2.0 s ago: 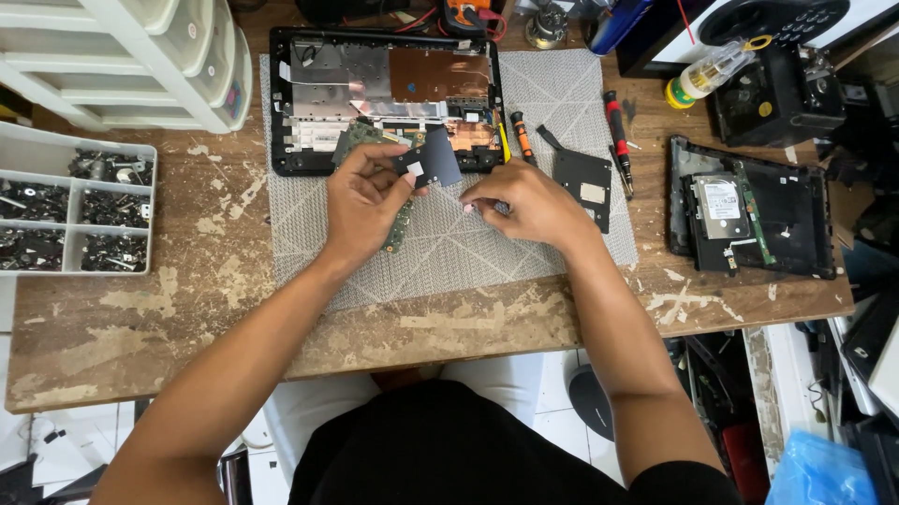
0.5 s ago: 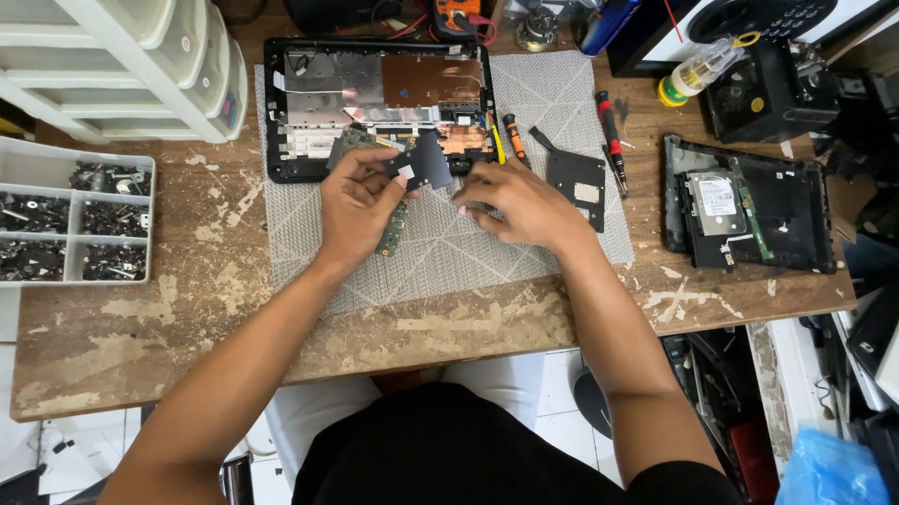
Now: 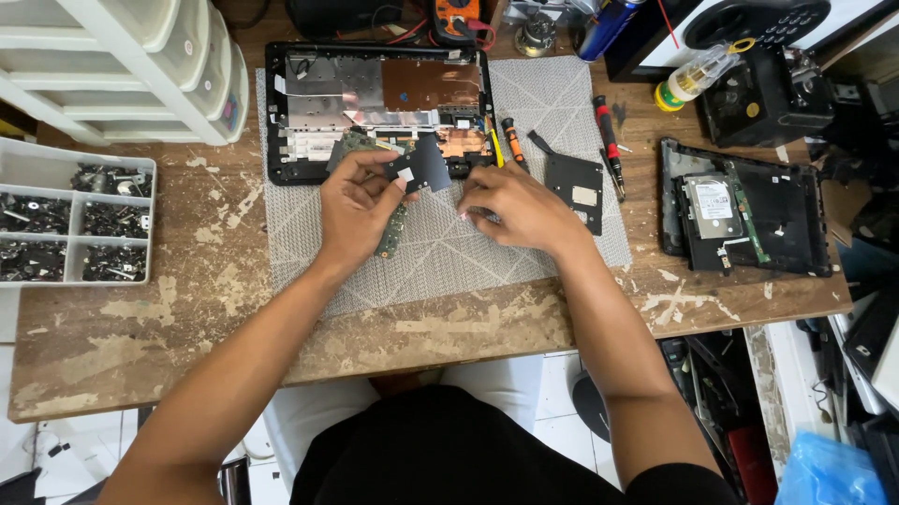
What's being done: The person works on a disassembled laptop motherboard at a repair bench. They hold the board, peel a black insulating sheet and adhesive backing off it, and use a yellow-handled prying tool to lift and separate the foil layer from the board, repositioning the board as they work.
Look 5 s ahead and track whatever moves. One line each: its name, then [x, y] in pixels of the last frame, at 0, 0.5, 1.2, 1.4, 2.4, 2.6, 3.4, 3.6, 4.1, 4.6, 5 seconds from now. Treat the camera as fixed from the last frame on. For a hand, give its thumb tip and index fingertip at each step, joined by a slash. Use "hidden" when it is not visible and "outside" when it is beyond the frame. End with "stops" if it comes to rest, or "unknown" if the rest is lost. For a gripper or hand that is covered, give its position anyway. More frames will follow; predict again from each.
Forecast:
small pink adhesive pad: [462, 215] [463, 217] [463, 213] [464, 214] [461, 192] [462, 194] [465, 191] [466, 190] [464, 195] [466, 190] [469, 183]
right hand: [474, 221]/[463, 218] [474, 226]/[466, 221] [467, 218]/[446, 209] [468, 218]/[451, 214] [462, 201]/[448, 189] [461, 203]/[449, 192] [464, 199]/[451, 187] [465, 196]/[452, 186] [461, 206]/[456, 192] [461, 196]/[459, 188] [468, 187]/[458, 177]

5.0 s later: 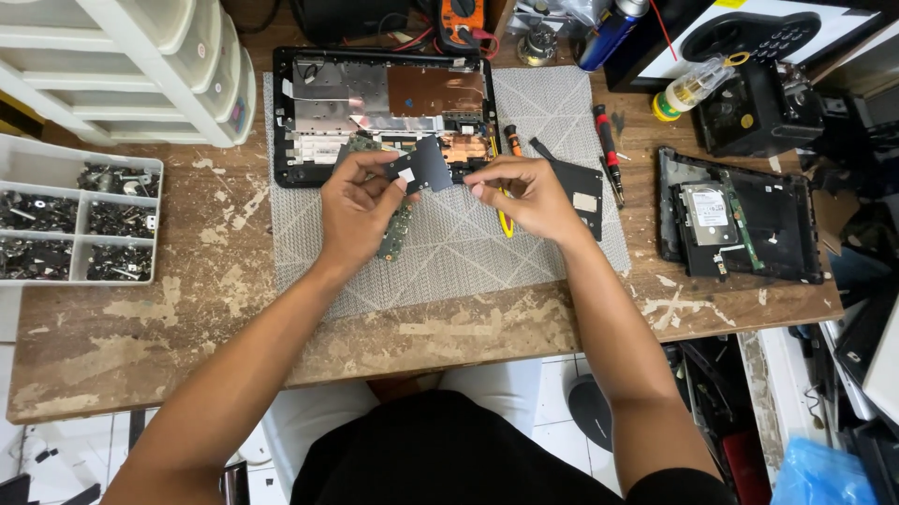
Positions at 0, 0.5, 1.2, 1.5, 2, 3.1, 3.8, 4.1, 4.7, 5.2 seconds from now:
small pink adhesive pad: [473, 187] hidden hidden hidden hidden [491, 159] [496, 147] [501, 142] [514, 146] [508, 149]
right hand: [472, 191]/[463, 181] [478, 191]/[469, 179] [476, 183]/[473, 184] [478, 184]/[477, 188] [486, 172]/[477, 164] [497, 160]/[488, 148] [509, 149]/[494, 137] [512, 151]/[493, 134] [522, 137]/[504, 140] [516, 137]/[502, 146]

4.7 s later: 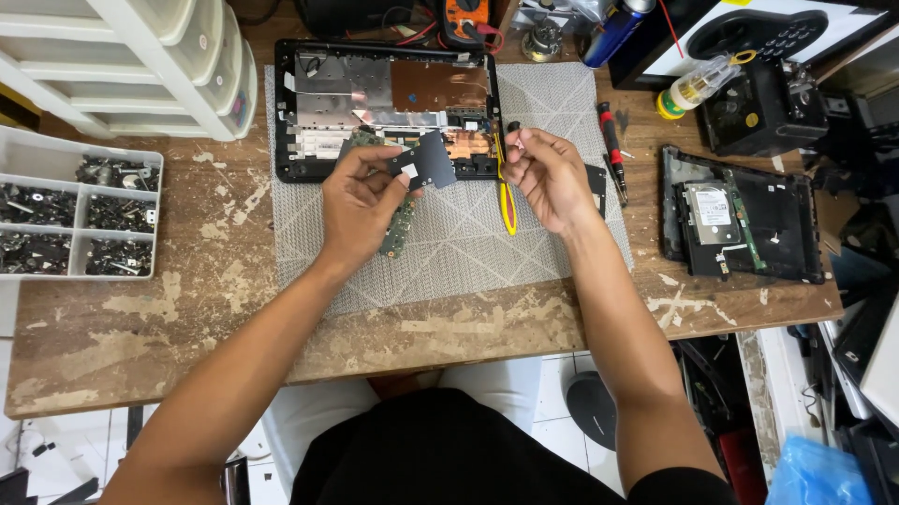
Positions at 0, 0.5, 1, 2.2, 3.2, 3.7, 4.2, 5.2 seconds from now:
small black heat shield plate: [426, 161] [425, 163] [424, 163] [423, 162] [424, 162] [421, 162] [432, 175] [436, 178]
small pink adhesive pad: [518, 143] [512, 146] [506, 143] [527, 142] [540, 144] [525, 148] hidden hidden
left hand: [404, 182]/[399, 154] [404, 182]/[399, 155] [403, 181]/[398, 154] [402, 180]/[397, 151] [403, 181]/[398, 154] [407, 180]/[401, 155] [414, 181]/[410, 159] [419, 196]/[419, 164]
right hand: [526, 134]/[508, 136] [521, 133]/[507, 143] [516, 138]/[502, 136] [541, 122]/[518, 126] [552, 131]/[527, 113] [569, 115]/[514, 116] [764, 67]/[709, 26] [451, 210]/[453, 154]

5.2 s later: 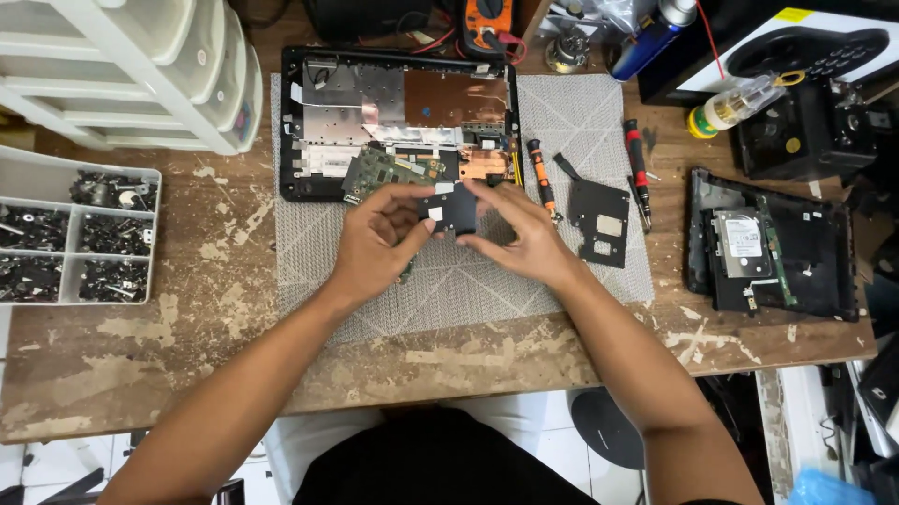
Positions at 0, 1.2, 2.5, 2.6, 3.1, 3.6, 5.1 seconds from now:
small black heat shield plate: [448, 209] [428, 224] [444, 229] [446, 232] [439, 227] [446, 235] [412, 207]
yellow-handled prying tool: [517, 168] [528, 203] [492, 232] [497, 218] [494, 218] [500, 214] [506, 209]
left hand: [429, 229]/[430, 195] [415, 222]/[409, 178] [435, 250]/[446, 212] [437, 251]/[448, 214] [438, 228]/[435, 215] [442, 237]/[442, 221] [411, 196]/[413, 187]
right hand: [463, 241]/[468, 184] [518, 194]/[518, 194] [488, 231]/[490, 235] [490, 224]/[493, 228] [486, 219]/[488, 224] [488, 213]/[489, 216] [499, 209]/[502, 214]

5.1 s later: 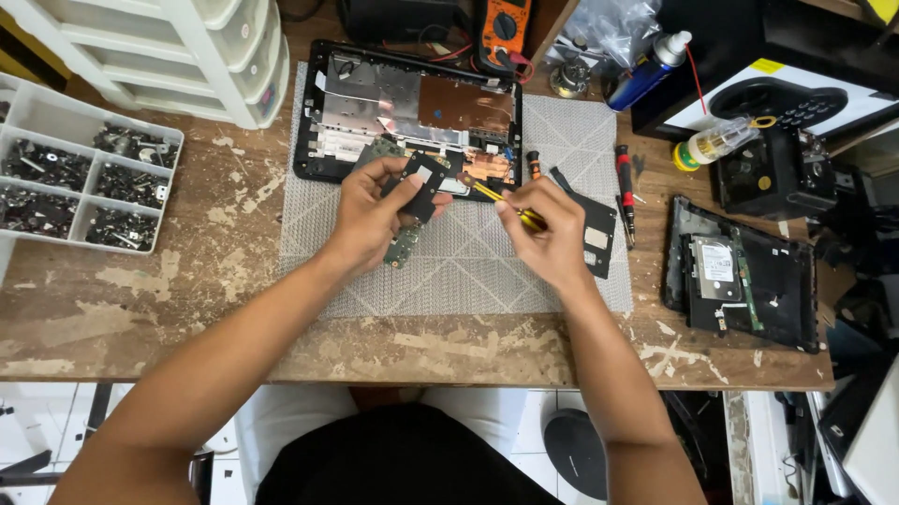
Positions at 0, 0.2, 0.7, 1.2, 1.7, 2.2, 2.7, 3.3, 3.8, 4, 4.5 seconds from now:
small black heat shield plate: [419, 187] [426, 191] [424, 190] [447, 213] [422, 199] [427, 198] [426, 197] [430, 200] [427, 198] stops
yellow-handled prying tool: [504, 202] [492, 210] [493, 196] [505, 193] [492, 207] [485, 212] [499, 211] [502, 204] [495, 212] [507, 206] [482, 211]
left hand: [419, 175]/[422, 168] [431, 185]/[429, 176] [432, 193]/[425, 180] [447, 218]/[443, 201] [439, 203]/[433, 183] [438, 202]/[427, 185] [439, 203]/[435, 180] [437, 206]/[431, 181] [434, 205]/[428, 179] [426, 197]/[420, 174] [422, 194]/[414, 172]
right hand: [497, 202]/[500, 207] [484, 207]/[486, 213] [491, 199]/[494, 205] [496, 192]/[501, 200] [483, 205]/[488, 211] [474, 210]/[481, 217] [487, 207]/[492, 213] [492, 200]/[497, 210] [487, 209]/[492, 220] [497, 203]/[502, 215] [482, 212]/[488, 221]

